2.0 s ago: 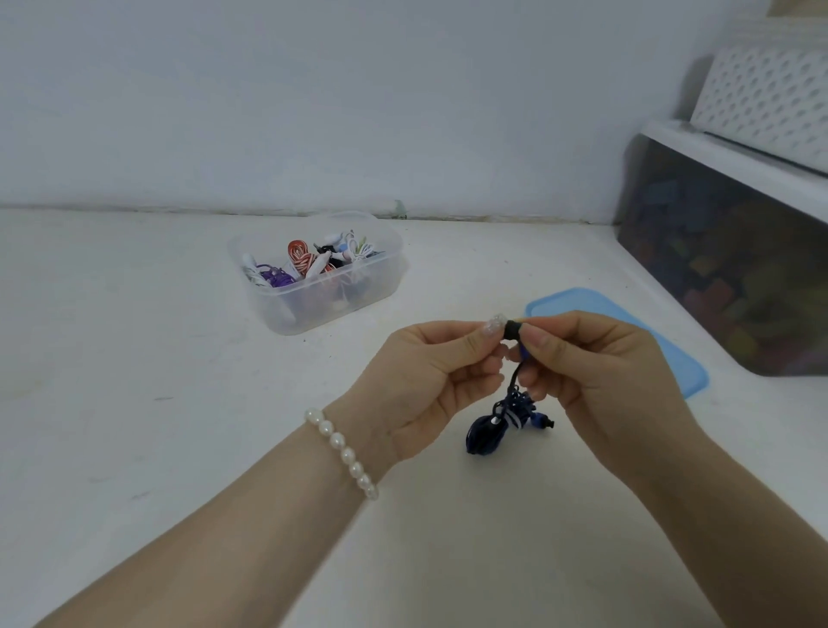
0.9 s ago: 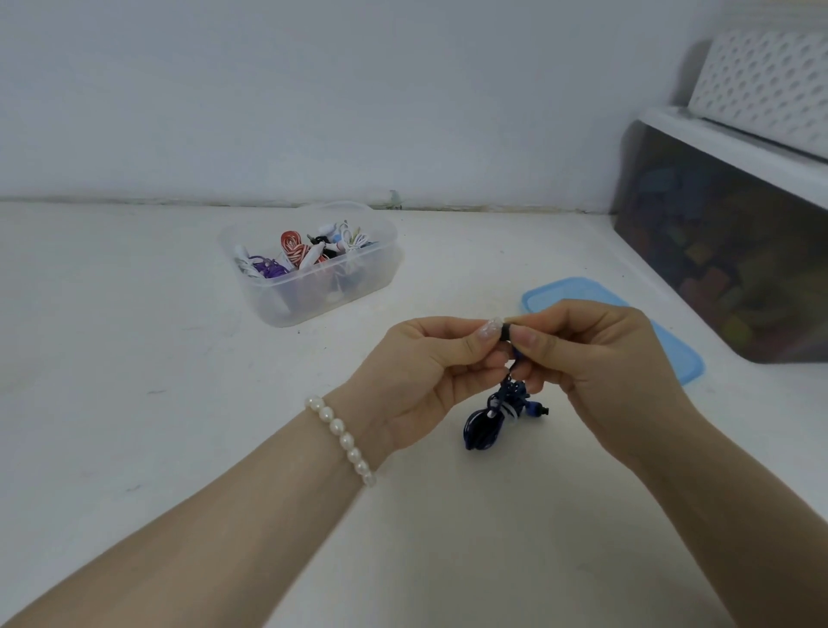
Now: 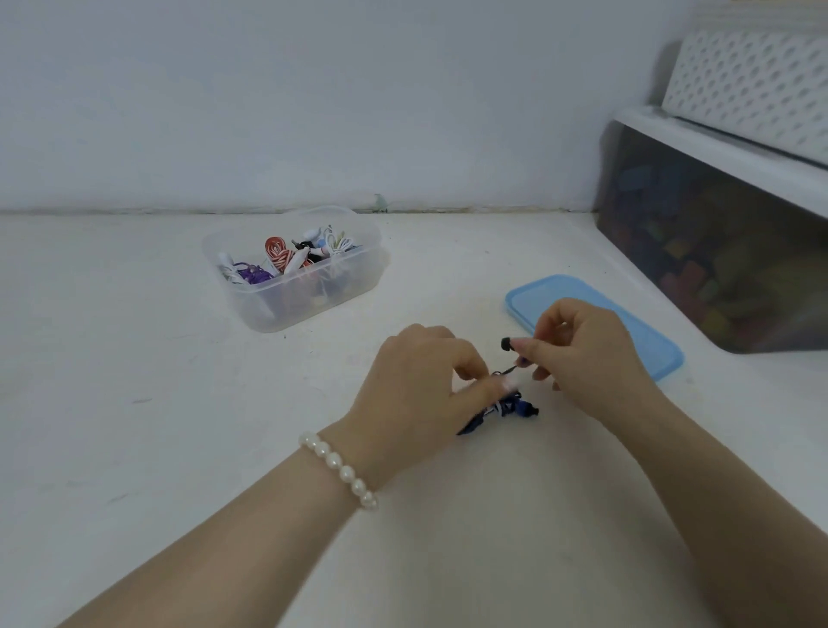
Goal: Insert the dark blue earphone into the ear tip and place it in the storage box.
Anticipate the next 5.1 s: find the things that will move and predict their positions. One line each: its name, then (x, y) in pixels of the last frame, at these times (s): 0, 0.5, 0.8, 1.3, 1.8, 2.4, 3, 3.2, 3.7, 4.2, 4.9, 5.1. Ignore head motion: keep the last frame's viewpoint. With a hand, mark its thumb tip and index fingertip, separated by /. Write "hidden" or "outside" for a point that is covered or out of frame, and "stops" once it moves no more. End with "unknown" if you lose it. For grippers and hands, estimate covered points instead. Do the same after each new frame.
dark blue earphones: (499, 405) (488, 380) (488, 390) (490, 387) (512, 390) (492, 406) (493, 412) (493, 417) (493, 418) (495, 417) (493, 413) (495, 409)
black ear tip: hidden hidden hidden (420, 384) (438, 359) (465, 323) (469, 332) (473, 333) (479, 334) (485, 334) (478, 327) (481, 320)
left hand: (520, 377)/(487, 380) (492, 385)/(476, 346) (501, 372)/(473, 343) (428, 387)/(434, 360) (437, 360)/(435, 360) (465, 325)/(476, 325) (467, 329)/(477, 333) (469, 334)/(476, 333) (473, 333)/(486, 335) (479, 337)/(495, 336) (474, 331)/(484, 331) (477, 327)/(487, 319)
right hand: (511, 337)/(535, 341) (510, 386)/(523, 377) (505, 400)/(508, 399) (519, 373)/(513, 347) (549, 313)/(525, 300) (497, 337)/(482, 311) (481, 332)/(471, 304) (479, 338)/(469, 324) (481, 339)/(481, 327) (481, 340)/(484, 332) (478, 344)/(491, 317) (481, 338)/(490, 319)

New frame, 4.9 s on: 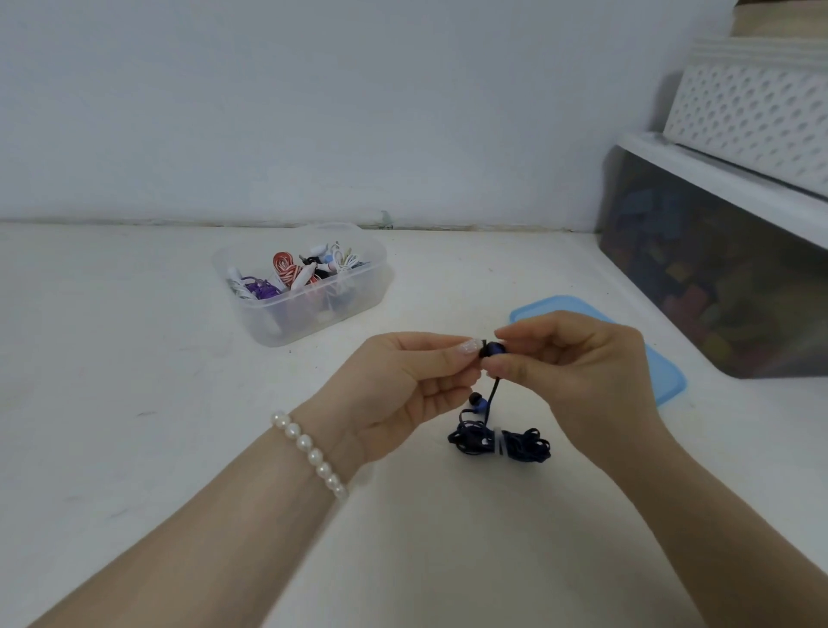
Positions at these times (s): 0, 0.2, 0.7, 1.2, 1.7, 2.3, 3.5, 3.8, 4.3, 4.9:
dark blue earphones: (498, 435) (500, 431) (498, 429) (500, 431) (507, 422) (504, 424) (492, 421) (499, 423) (505, 420) (492, 441)
black ear tip: (484, 348) (487, 342) (485, 350) (491, 345) (487, 336) (492, 341) (488, 333) (490, 329) (492, 334) (489, 342)
left hand: (480, 352)/(490, 352) (483, 349)/(493, 341) (483, 348)/(492, 358) (482, 344)/(507, 341) (482, 347)/(497, 344) (486, 350)/(500, 347) (480, 336)/(507, 336) (475, 332)/(503, 331) (482, 335)/(508, 341) (491, 347)/(501, 356)
right hand: (484, 365)/(497, 339) (487, 359)/(497, 341) (487, 356)/(486, 352) (494, 357)/(500, 345) (517, 343)/(502, 332) (502, 338)/(502, 328) (507, 331)/(495, 333) (487, 339)/(496, 337) (506, 348)/(508, 337) (513, 357)/(498, 339)

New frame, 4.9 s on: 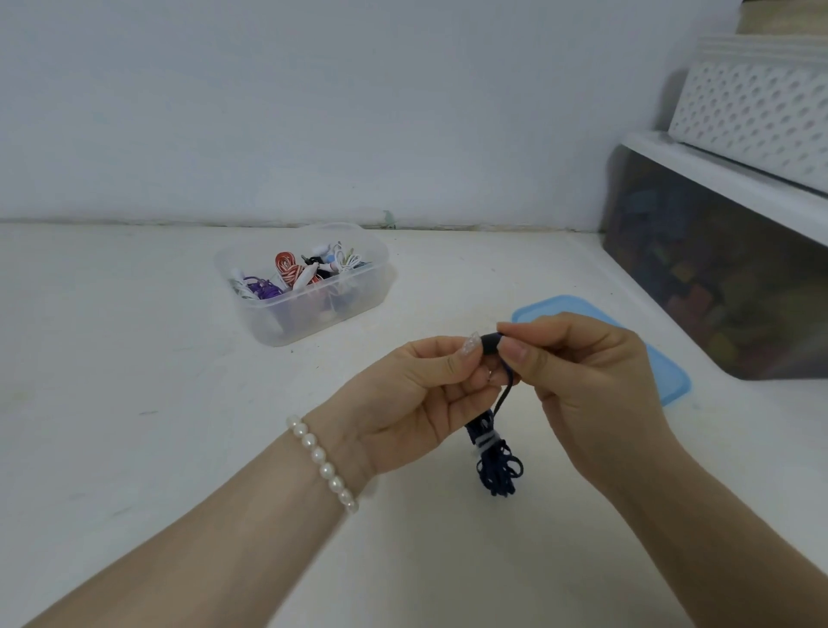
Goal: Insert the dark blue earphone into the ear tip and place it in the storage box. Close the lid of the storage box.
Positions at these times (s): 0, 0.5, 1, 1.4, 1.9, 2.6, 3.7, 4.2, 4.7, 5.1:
dark blue earphones: (492, 443) (494, 435) (499, 432) (486, 452) (491, 441) (501, 449) (237, 241) (354, 326) stops
black ear tip: (489, 343) (484, 343) (489, 335) (484, 343) (491, 338) (511, 368) hidden hidden hidden hidden
clear plastic storage box: (305, 285) (305, 285) (305, 285) (305, 285) (305, 285) (305, 285) (305, 285) (319, 295) (408, 321) (417, 343)
left hand: (491, 348)/(502, 357) (482, 350)/(491, 348) (482, 324)/(515, 335) (481, 329)/(514, 339) (489, 350)/(493, 337) (523, 411)/(487, 359) (297, 244)/(274, 225) (271, 274)/(264, 287) (335, 310)/(345, 301) (349, 330)/(351, 310)
right hand: (513, 358)/(499, 340) (509, 352)/(495, 334) (506, 345)/(488, 337) (487, 347)/(485, 336) (497, 344)/(494, 344) (521, 351)/(519, 368) (381, 240)/(335, 221) (386, 305)/(401, 309) (544, 378)/(571, 379) (581, 396)/(591, 410)

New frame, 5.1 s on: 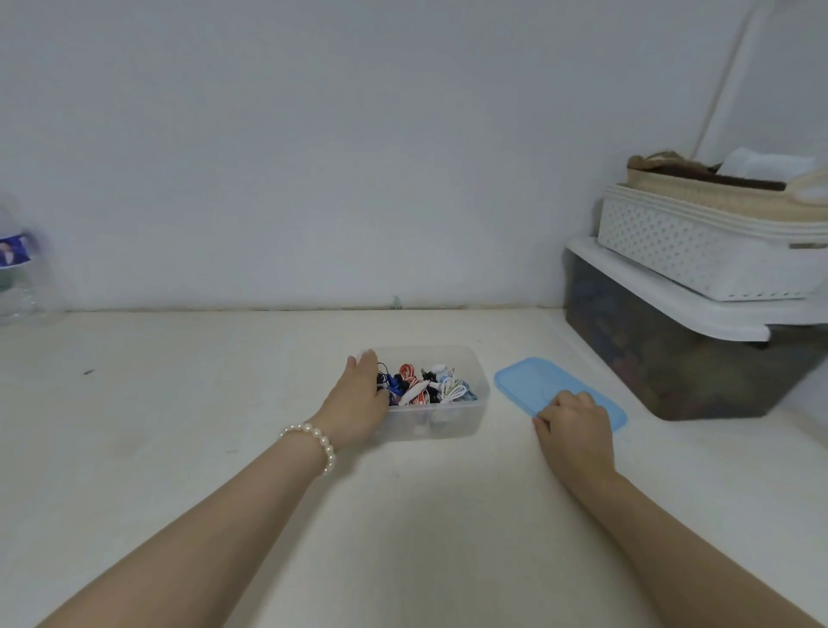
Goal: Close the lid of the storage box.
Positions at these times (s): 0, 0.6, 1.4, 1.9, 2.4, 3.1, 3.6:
clear plastic storage box: (424, 395) (427, 413) (427, 413) (427, 413) (427, 413) (427, 417) (412, 408)
light blue box lid: (559, 394) (483, 326) (419, 364) (426, 377) (426, 379) (426, 379) (412, 370)
left hand: (376, 387)/(376, 373) (414, 323)/(397, 270) (356, 369)/(350, 372) (358, 369)/(354, 401) (363, 374)/(359, 367) (432, 386)/(412, 346) (397, 371)/(392, 340)
right hand: (547, 436)/(554, 445) (526, 294)/(528, 301) (481, 336)/(483, 355) (485, 362)/(481, 375) (483, 354)/(479, 369) (435, 373)/(438, 347) (431, 369)/(434, 353)

